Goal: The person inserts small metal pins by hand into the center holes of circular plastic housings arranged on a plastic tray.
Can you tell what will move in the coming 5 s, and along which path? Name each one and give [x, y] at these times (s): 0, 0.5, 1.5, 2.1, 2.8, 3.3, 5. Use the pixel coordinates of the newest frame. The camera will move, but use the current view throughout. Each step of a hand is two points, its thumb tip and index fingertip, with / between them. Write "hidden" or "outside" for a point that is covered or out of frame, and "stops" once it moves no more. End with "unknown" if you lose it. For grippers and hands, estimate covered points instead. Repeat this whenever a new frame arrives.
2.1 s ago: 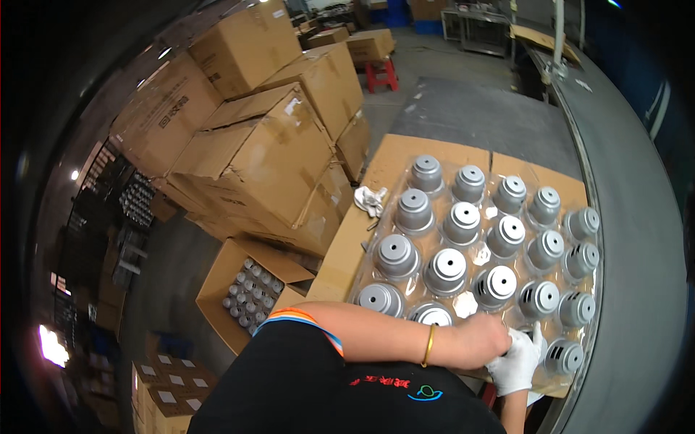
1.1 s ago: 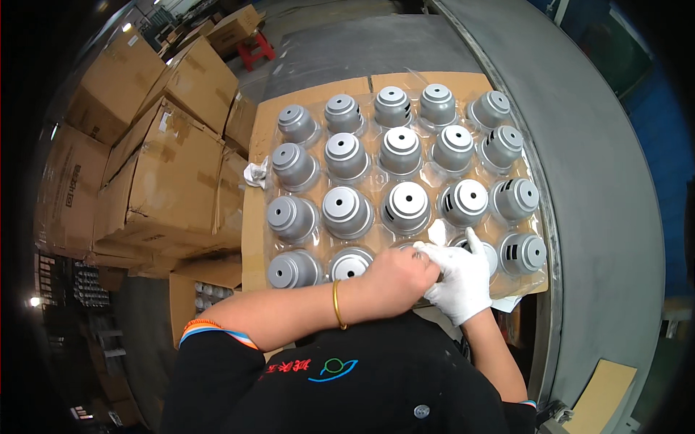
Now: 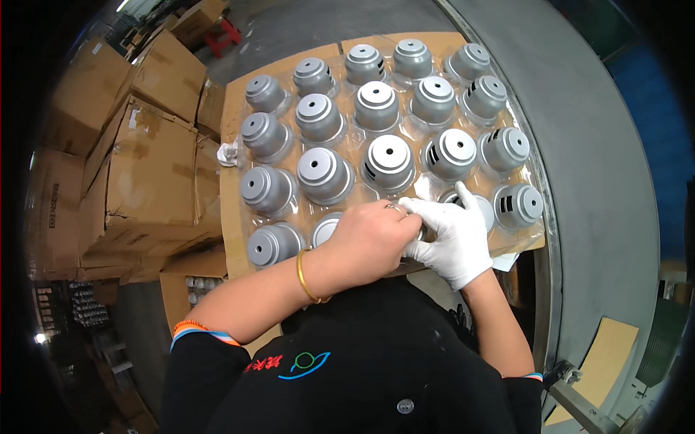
small metal pin tool: hidden hidden [308, 224] [337, 235] [388, 227] hidden hidden
left hand: [408, 235]/[406, 231] [345, 215]/[338, 212] [326, 227]/[320, 221] [353, 240]/[349, 228] [389, 234]/[393, 223] [391, 235]/[402, 230] [462, 223]/[473, 219]
right hand: [408, 239]/[405, 205] [421, 222]/[415, 205] [416, 282]/[420, 267] [431, 267]/[436, 252] [390, 256]/[427, 199] [391, 244]/[411, 199] [453, 225]/[476, 194]

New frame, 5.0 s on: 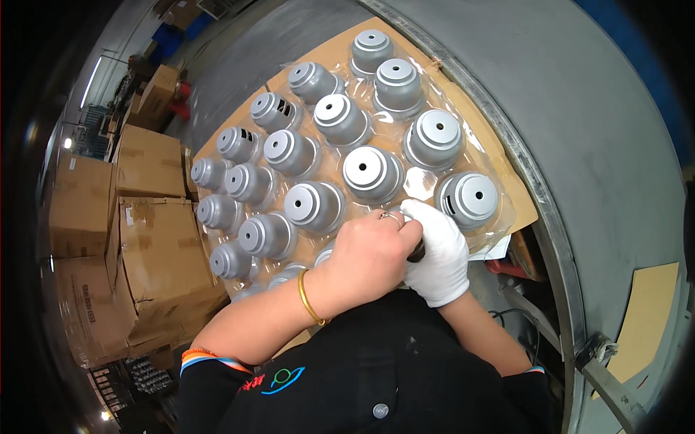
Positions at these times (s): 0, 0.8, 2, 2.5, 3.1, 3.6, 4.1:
left hand: [394, 248]/[402, 243] [350, 161]/[345, 158] [365, 166]/[362, 167] [367, 162]/[366, 159] [364, 162]/[360, 163] [333, 164]/[335, 153] [360, 166]/[351, 162]
right hand: [396, 248]/[406, 209] [362, 182]/[374, 136] [365, 178]/[362, 146] [364, 179]/[367, 154] [361, 179]/[362, 146] [358, 191]/[366, 144] [358, 187]/[362, 146]

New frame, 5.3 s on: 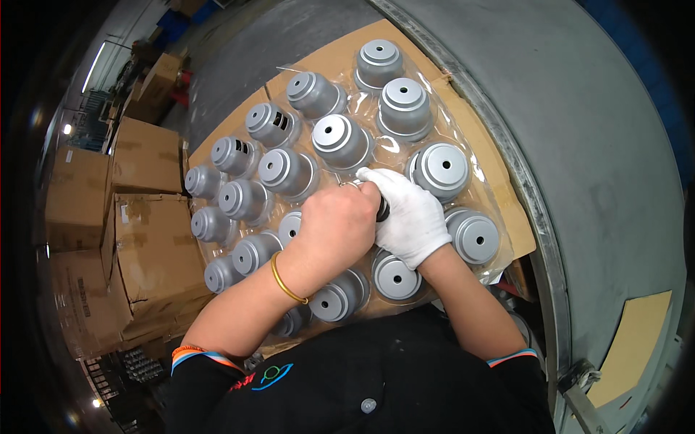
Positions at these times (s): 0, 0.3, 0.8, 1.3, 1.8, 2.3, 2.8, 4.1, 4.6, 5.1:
small metal pin tool: hidden hidden hidden [273, 185] [278, 231] [286, 238] [307, 258] [383, 148] [345, 121] [340, 116]
left hand: [365, 202]/[356, 203] [364, 201]/[355, 202] [367, 198]/[360, 197] [265, 169]/[260, 187] [269, 219]/[276, 231] [295, 245]/[289, 230] [320, 267]/[309, 247] [299, 262]/[299, 236] [289, 264]/[290, 247] [281, 265]/[283, 248]
right hand: [363, 210]/[366, 174] [363, 209]/[365, 176] [362, 210]/[363, 175] [352, 221]/[365, 173] [385, 170]/[378, 163] [363, 201]/[358, 179] [327, 260]/[324, 245] [375, 131]/[371, 124] [340, 103]/[339, 103] [334, 115]/[337, 108]

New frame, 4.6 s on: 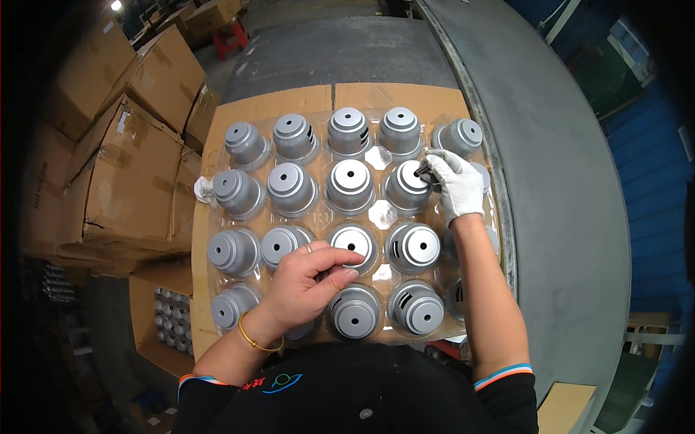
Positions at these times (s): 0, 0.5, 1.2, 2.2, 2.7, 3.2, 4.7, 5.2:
small metal pin tool: [425, 171] [423, 166] [424, 170] [425, 169] [441, 158] [464, 183] [526, 264] [543, 301]
left hand: [352, 275]/[359, 260] [342, 273]/[350, 258] [344, 271]/[350, 257] [346, 275]/[353, 260] [334, 275]/[341, 261] [336, 275]/[344, 263] unknown
right hand: [430, 156]/[426, 154] [419, 162]/[423, 158] [420, 165]/[421, 163] [420, 164]/[420, 161] [447, 148]/[445, 143] [479, 170]/[470, 166] [549, 257]/[537, 241] [561, 296]/[555, 284]

